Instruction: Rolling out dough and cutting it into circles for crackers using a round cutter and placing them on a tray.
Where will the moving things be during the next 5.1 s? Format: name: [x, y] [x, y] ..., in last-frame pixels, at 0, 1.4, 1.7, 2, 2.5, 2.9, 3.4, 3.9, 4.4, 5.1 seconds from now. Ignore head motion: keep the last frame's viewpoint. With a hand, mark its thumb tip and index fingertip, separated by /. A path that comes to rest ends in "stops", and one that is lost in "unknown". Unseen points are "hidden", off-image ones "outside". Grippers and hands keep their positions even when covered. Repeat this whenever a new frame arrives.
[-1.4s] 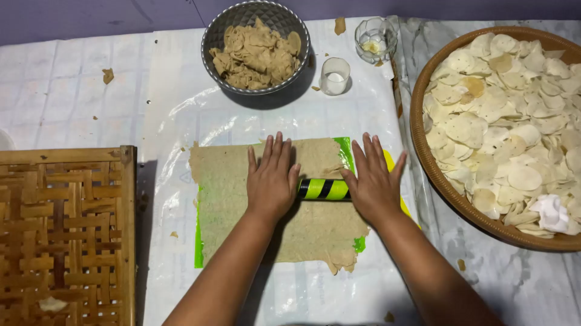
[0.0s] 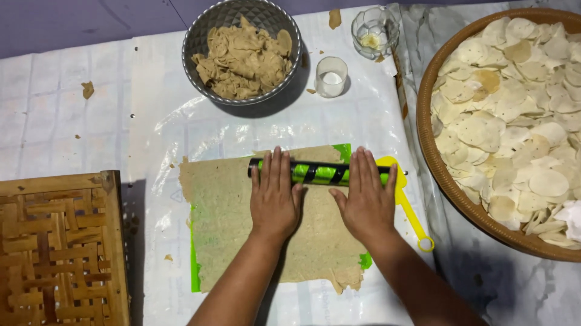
green and black striped rolling pin: [320, 173] [318, 146] [326, 167] [330, 217] [330, 231] [324, 231] [329, 290] [317, 237] [298, 204] [293, 214]
yellow plastic spatula: [404, 201] [404, 201] [404, 201] [404, 201] [404, 201] [404, 201] [404, 201] [416, 207] [371, 291] [434, 277]
left hand: [301, 184]/[284, 153] [289, 124]/[280, 139] [298, 147]/[286, 158] [297, 211]/[295, 189] [300, 229]/[294, 199] [292, 189]/[270, 158] [298, 304]/[289, 273] [276, 280]/[267, 257] [270, 245]/[252, 222] [356, 311]/[353, 303]
right hand: [331, 189]/[355, 155] [331, 131]/[338, 115] [348, 188]/[346, 160] [352, 227]/[359, 190] [351, 249]/[366, 211] [350, 185]/[356, 154] [357, 294]/[366, 258] [413, 215]/[419, 197] [376, 295]/[376, 287] [438, 290]/[436, 279]

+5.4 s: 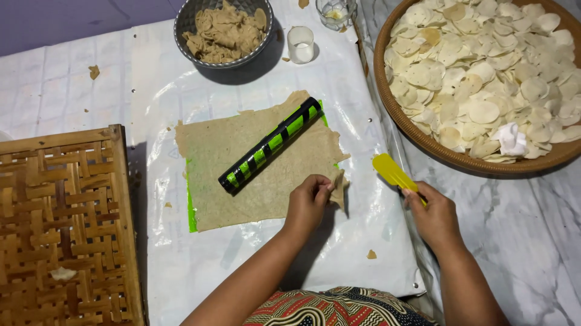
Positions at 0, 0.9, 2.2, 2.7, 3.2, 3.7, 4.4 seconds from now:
green and black striped rolling pin: [271, 145] [312, 186] [311, 144] [302, 126] [298, 115] [294, 110] [284, 112]
yellow plastic spatula: [403, 181] [355, 240] stops
left hand: [331, 187]/[331, 185] [304, 199]/[300, 173] [279, 135]/[267, 110] [274, 113]/[269, 100] [282, 110]/[265, 93] [271, 119]/[257, 94] [248, 85]/[240, 88]
right hand: [408, 191]/[406, 188] [351, 195]/[339, 164] [332, 116]/[338, 93] [323, 103]/[332, 83] [310, 104]/[328, 81] [318, 117]/[315, 93] [293, 80]/[306, 72]

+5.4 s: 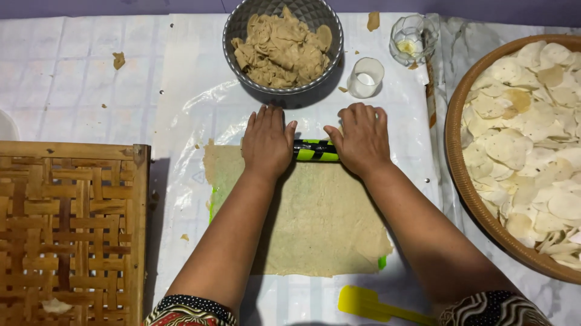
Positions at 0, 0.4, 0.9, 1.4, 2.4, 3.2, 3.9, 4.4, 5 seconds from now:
green and black striped rolling pin: [317, 150] [337, 189] [354, 228] [361, 263] [429, 219] [447, 224] stops
yellow plastic spatula: [388, 310] [388, 310] [388, 310] [388, 310] [388, 310] [417, 310] [433, 282] [446, 264] [430, 279]
thin strip of dough: hidden hidden hidden hidden hidden hidden [386, 295] [389, 307] [425, 198]
left hand: [291, 123]/[278, 109] [334, 207]/[320, 180] [340, 194]/[325, 162] [339, 267]/[334, 235] [355, 285]/[350, 248] outside/[359, 304] [369, 316]/[376, 296] [382, 306]/[383, 298] [406, 201]/[433, 164]
right hand: [327, 130]/[341, 114] [368, 203]/[365, 178] [381, 191]/[388, 163] [387, 268]/[404, 230] [429, 265]/[453, 240] outside/[422, 325] [426, 293]/[425, 284] [444, 274]/[446, 258] [426, 293]/[456, 258]

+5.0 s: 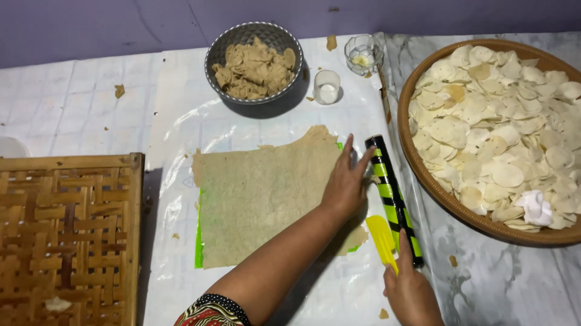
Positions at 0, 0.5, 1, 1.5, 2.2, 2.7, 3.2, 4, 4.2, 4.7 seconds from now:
yellow plastic spatula: [389, 255] [380, 266] [384, 243] [386, 254] [374, 282] stops
small clear cup (round cutter): [327, 87] [324, 89] [338, 165] [340, 239] [342, 249] [343, 245] [342, 244] [311, 263] [310, 260] [307, 252]
left hand: [356, 184]/[372, 149] [339, 101]/[307, 74] [346, 180]/[326, 149] [345, 257]/[332, 219] [319, 281]/[307, 246] [293, 308]/[295, 280] [292, 310]/[294, 280] outside stops
right hand: [385, 268]/[408, 233] [381, 281]/[381, 250] [378, 258]/[382, 233] [378, 269]/[386, 240] [337, 243]/[351, 216] [333, 236]/[346, 224] [335, 235]/[348, 223] [310, 263]/[330, 240] [307, 257]/[325, 236] [298, 247]/[315, 231]

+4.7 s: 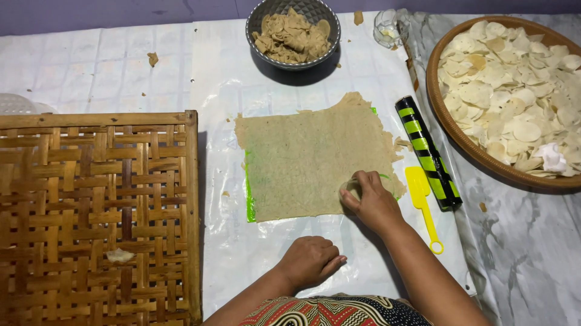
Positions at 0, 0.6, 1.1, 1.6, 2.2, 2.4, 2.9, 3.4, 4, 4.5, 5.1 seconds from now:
small clear cup (round cutter): [355, 193] [357, 191] [341, 198] [323, 198] [322, 198] [322, 197] [302, 203] [291, 204] [291, 202] [271, 212] [263, 208]
left hand: [344, 259]/[331, 262] [341, 258]/[328, 264] [327, 244]/[317, 251] [255, 216]/[239, 201] [263, 222]/[240, 199] [264, 221]/[240, 200] [257, 218]/[240, 201] [248, 218]/[239, 202] stops
right hand: [343, 192]/[355, 179] [344, 193]/[355, 181] [338, 206]/[347, 182] [314, 203]/[324, 182] [310, 205]/[320, 187] [309, 203]/[319, 184] [301, 215]/[305, 188] [282, 211]/[289, 187] [280, 214]/[287, 193] [271, 226]/[271, 197] [253, 218]/[259, 193]

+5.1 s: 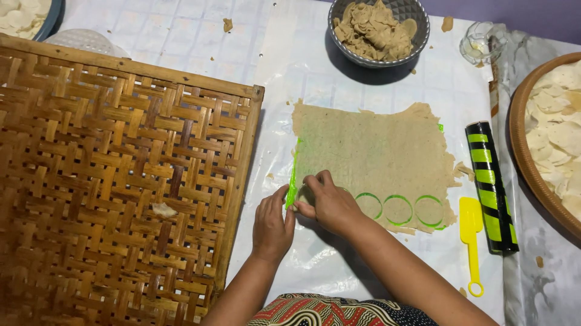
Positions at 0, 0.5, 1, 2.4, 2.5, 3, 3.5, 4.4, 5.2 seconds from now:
small clear cup (round cutter): [310, 197] [311, 197] [311, 174] [339, 166] [339, 171] [336, 173] [336, 169] [367, 178] [373, 176]
right hand: [299, 205]/[308, 182] [296, 209]/[306, 186] [301, 174]/[312, 155] [330, 159]/[342, 144] [329, 166]/[341, 151] [324, 172]/[338, 157] [326, 167]/[341, 153] [356, 175]/[369, 161] [368, 168]/[379, 158]

